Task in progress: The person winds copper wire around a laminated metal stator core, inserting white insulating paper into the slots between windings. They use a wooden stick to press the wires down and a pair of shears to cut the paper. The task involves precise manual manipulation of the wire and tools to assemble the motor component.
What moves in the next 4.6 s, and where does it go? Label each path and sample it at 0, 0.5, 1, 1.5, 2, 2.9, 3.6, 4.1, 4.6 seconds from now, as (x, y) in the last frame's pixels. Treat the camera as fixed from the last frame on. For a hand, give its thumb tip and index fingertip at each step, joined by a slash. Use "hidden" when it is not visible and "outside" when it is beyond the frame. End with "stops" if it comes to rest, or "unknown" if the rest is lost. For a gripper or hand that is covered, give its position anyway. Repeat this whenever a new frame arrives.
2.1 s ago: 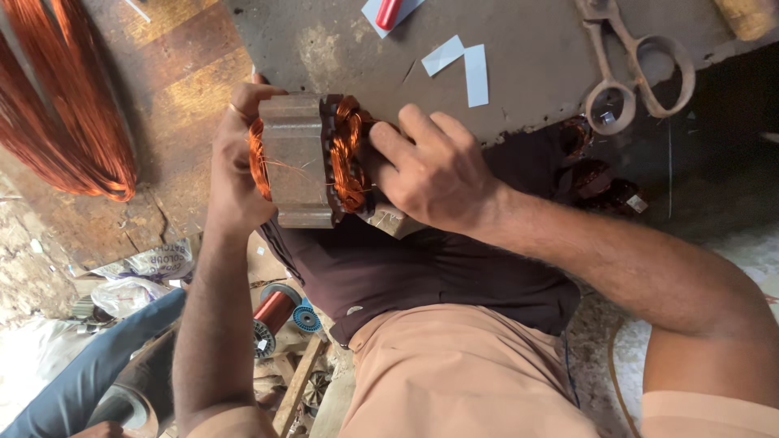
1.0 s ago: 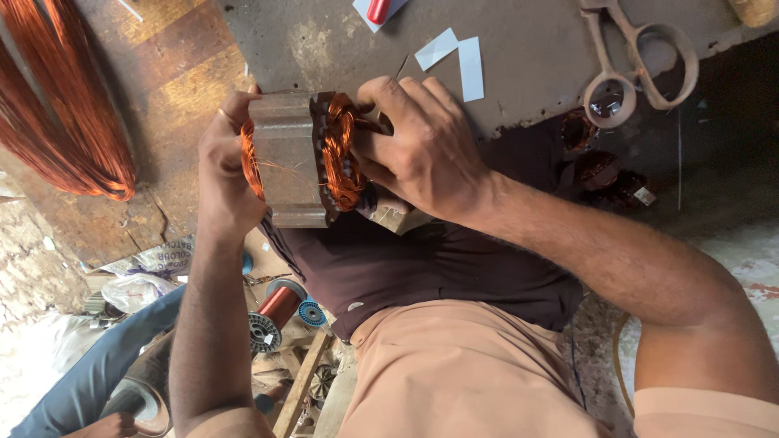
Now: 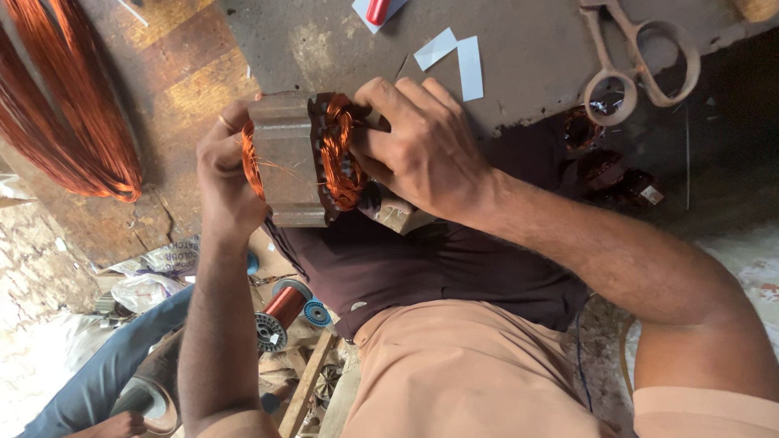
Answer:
copper-wound metal stator core: (299, 159) (300, 159) (302, 156) (302, 159) (302, 161) (299, 165) (303, 168) (307, 171) (309, 172)
left hand: (299, 156)/(295, 131) (289, 154)/(283, 132) (291, 157)/(281, 122) (291, 151)/(287, 126) (297, 165)/(289, 138) (319, 171)/(291, 84) (311, 153)/(303, 94) (317, 153)/(316, 89) (314, 149)/(312, 92)
right hand: (352, 153)/(362, 143) (355, 158)/(363, 149) (357, 158)/(362, 148) (353, 161)/(360, 146) (351, 162)/(363, 147) (360, 158)/(365, 138) (367, 180)/(379, 163) (383, 184)/(381, 175) (382, 179)/(385, 178)

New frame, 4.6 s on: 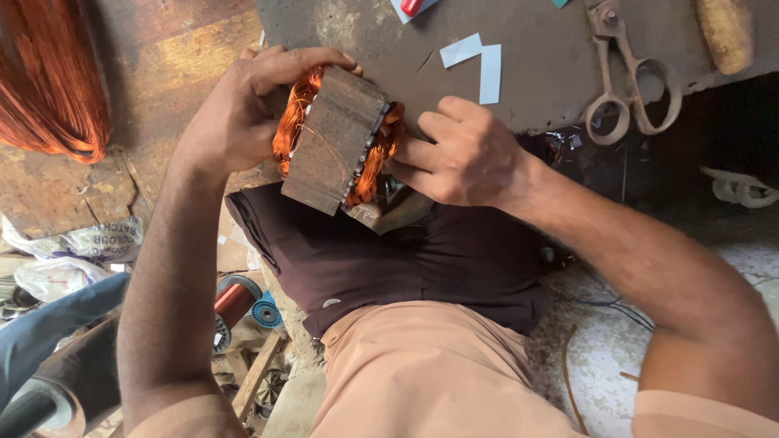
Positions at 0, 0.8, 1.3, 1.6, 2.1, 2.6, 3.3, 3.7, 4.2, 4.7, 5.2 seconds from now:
copper-wound metal stator core: (336, 140) (331, 132) (331, 132) (331, 132) (331, 132) (331, 132) (325, 135) stops
white insulating paper strip: (489, 74) (470, 130) (413, 220) (413, 238) (397, 264) hidden hidden hidden hidden hidden hidden
left hand: (335, 122)/(344, 62) (274, 129)/(228, 76) (402, 230)/(400, 206) (408, 248)/(404, 227) (362, 256)/(370, 253) (254, 199)/(250, 197) (252, 175)/(247, 171) (258, 128)/(247, 109) (309, 131)/(304, 70) (325, 117)/(317, 72) (311, 120)/(313, 77)
right hand: (399, 160)/(402, 159) (473, 152)/(476, 135) (422, 231)/(423, 208) (424, 244)/(428, 229) (414, 269)/(422, 257) (394, 154)/(398, 143) (384, 144)/(390, 145) (391, 152)/(390, 145) (389, 147)/(395, 141) (395, 133)/(407, 141) (382, 142)/(399, 138)

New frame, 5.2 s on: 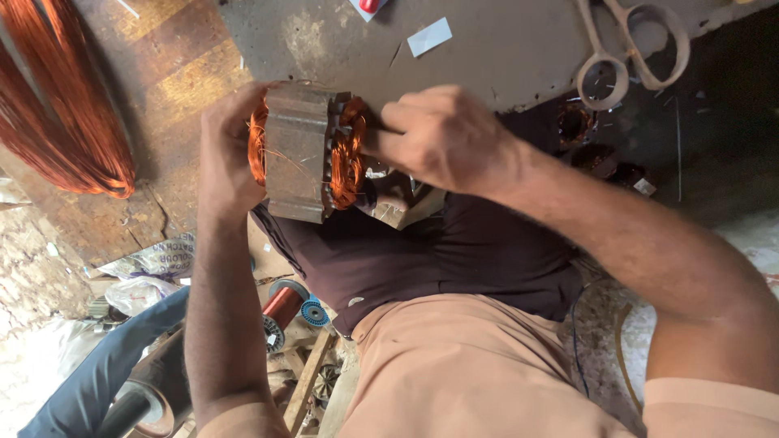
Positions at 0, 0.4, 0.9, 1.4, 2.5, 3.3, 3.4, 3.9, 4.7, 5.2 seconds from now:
left hand: (294, 135)/(289, 92) (292, 135)/(281, 97) (297, 127)/(289, 85) (292, 140)/(275, 93) (321, 159)/(291, 77) (281, 132)/(284, 112) (274, 129)/(278, 111) (273, 133)/(274, 112) (282, 147)/(274, 76) (297, 131)/(276, 80)
right hand: (364, 147)/(383, 139) (382, 149)/(388, 143) (385, 155)/(363, 137) (392, 172)/(367, 136) (394, 162)/(389, 157) (350, 123)/(354, 106) (352, 124)/(352, 107) (352, 127)/(349, 106) (370, 122)/(367, 110) (344, 137)/(330, 82)

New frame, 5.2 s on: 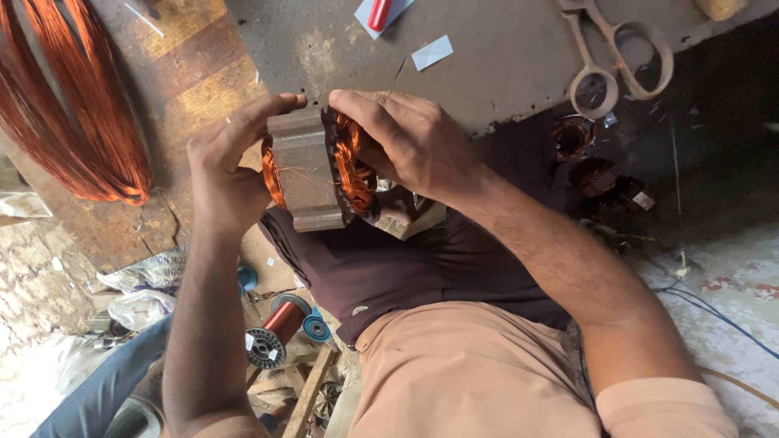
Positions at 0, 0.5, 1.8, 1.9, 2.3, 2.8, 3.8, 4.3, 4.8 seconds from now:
copper-wound metal stator core: (314, 168) (312, 166) (314, 165) (308, 152) (335, 136) (333, 142) stops
left hand: (306, 141)/(289, 94) (299, 142)/(285, 101) (273, 139)/(250, 80) (277, 139)/(268, 87) (331, 151)/(327, 55) (331, 139)/(295, 29) (315, 131)/(315, 149) (315, 131)/(319, 146) (318, 127)/(323, 143)
right hand: (349, 147)/(338, 95) (354, 134)/(326, 96) (337, 221)/(355, 197) (338, 219)/(346, 191) (411, 152)/(402, 133) (396, 129)/(349, 61) (375, 160)/(386, 152) (365, 161)/(373, 151) (376, 161)/(382, 142)

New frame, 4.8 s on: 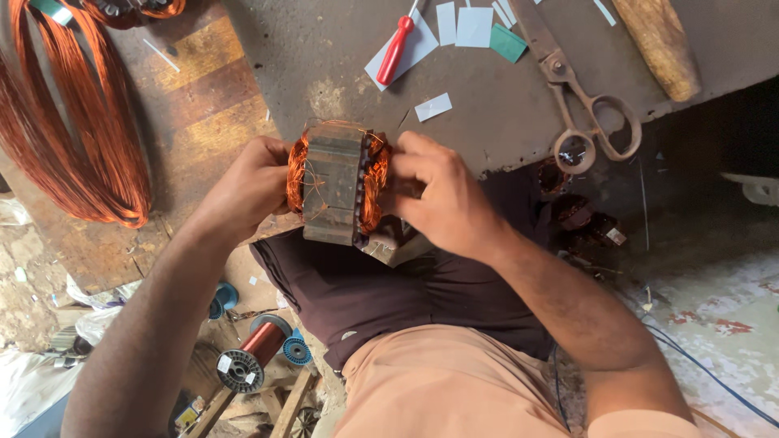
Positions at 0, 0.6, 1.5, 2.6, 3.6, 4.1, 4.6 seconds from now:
left hand: (325, 166)/(328, 180) (328, 176)/(326, 185) (323, 191)/(334, 167) (323, 188)/(330, 166) (321, 186)/(326, 169) (317, 188)/(312, 166) (319, 171)/(316, 153)
right hand: (380, 201)/(387, 185) (407, 209)/(391, 187) (377, 206)/(395, 191) (388, 200)/(409, 188) (391, 191)/(406, 178) (391, 195)/(402, 179) (389, 227)/(379, 215)

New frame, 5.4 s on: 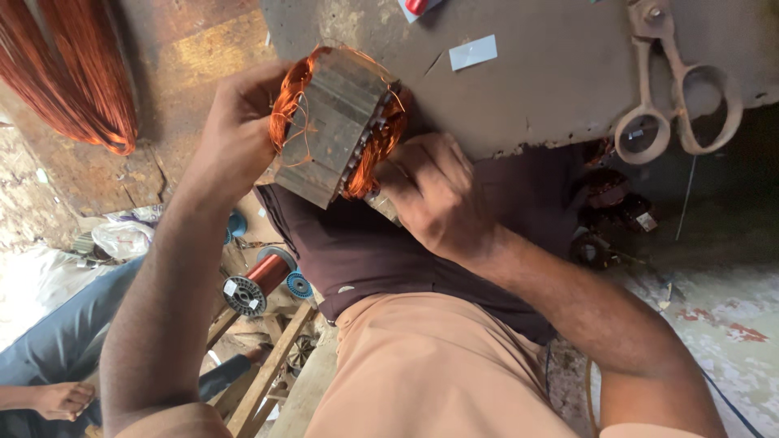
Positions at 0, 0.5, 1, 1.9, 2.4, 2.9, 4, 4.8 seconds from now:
copper-wound metal stator core: (333, 125) (336, 119) (331, 119) (326, 109) (330, 106) (328, 105) (319, 105) (318, 103)
red-handled screwdriver: (416, 5) (416, 5) (416, 5) (444, 211) hidden hidden hidden hidden
left hand: (320, 102)/(324, 71) (323, 102)/(326, 71) (319, 94)/(323, 62) (315, 64)/(315, 51) (315, 73)/(316, 47) (316, 74)/(317, 49) (312, 69)/(316, 56) (305, 69)/(306, 63)
right hand: (389, 184)/(380, 169) (384, 181)/(384, 165) (445, 123)/(439, 113) (417, 195)/(421, 173) (381, 174)/(393, 168) (387, 169)/(398, 161) (392, 179)/(399, 167) (383, 175)/(394, 168)

